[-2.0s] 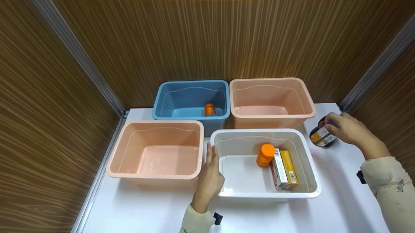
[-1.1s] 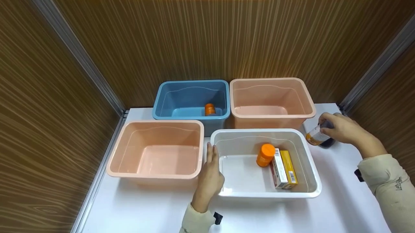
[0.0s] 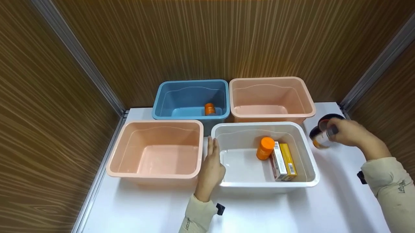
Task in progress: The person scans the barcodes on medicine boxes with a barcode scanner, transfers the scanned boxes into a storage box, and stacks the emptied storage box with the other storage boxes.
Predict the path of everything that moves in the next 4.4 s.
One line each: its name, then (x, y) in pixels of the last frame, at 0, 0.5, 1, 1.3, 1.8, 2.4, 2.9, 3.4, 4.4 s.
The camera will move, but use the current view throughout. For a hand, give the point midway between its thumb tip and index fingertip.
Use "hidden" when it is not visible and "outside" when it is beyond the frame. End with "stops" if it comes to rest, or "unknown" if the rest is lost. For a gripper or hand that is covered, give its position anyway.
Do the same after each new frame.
white and orange bottle with gray cap: (325, 137) (336, 146) (338, 149) (325, 132) (328, 134) (324, 131) (328, 134) (329, 133) (333, 120)
right hand: (332, 133) (338, 138) (340, 139) (333, 128) (332, 126) (329, 124) (335, 129) (332, 125) (336, 108)

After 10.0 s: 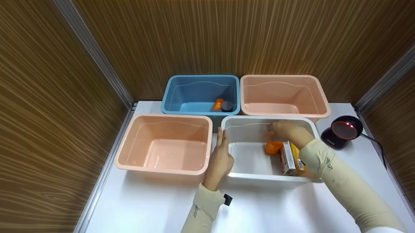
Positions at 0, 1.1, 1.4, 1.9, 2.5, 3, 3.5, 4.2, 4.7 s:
orange medicine bottle: (274, 147) (278, 140) (305, 148) (346, 147) (351, 143) (353, 140) (349, 140) (343, 136) (341, 136)
right hand: (274, 135) (280, 134) (302, 137) (344, 136) (349, 131) (358, 127) (354, 129) (346, 129) (343, 127)

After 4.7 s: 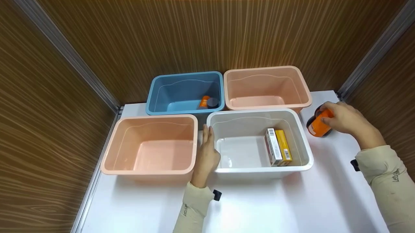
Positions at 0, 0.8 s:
orange medicine bottle: (321, 123) (299, 108)
right hand: (324, 115) (301, 97)

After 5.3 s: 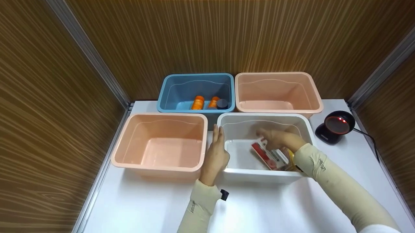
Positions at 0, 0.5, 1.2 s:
red and white medicine box: (268, 155) (269, 133) (291, 124)
right hand: (268, 141) (269, 126) (298, 113)

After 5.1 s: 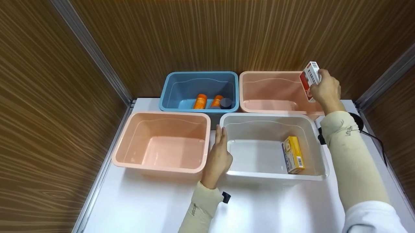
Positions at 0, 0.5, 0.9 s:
red and white medicine box: (310, 81) (309, 83) (300, 103)
right hand: (320, 76) (319, 77) (315, 84)

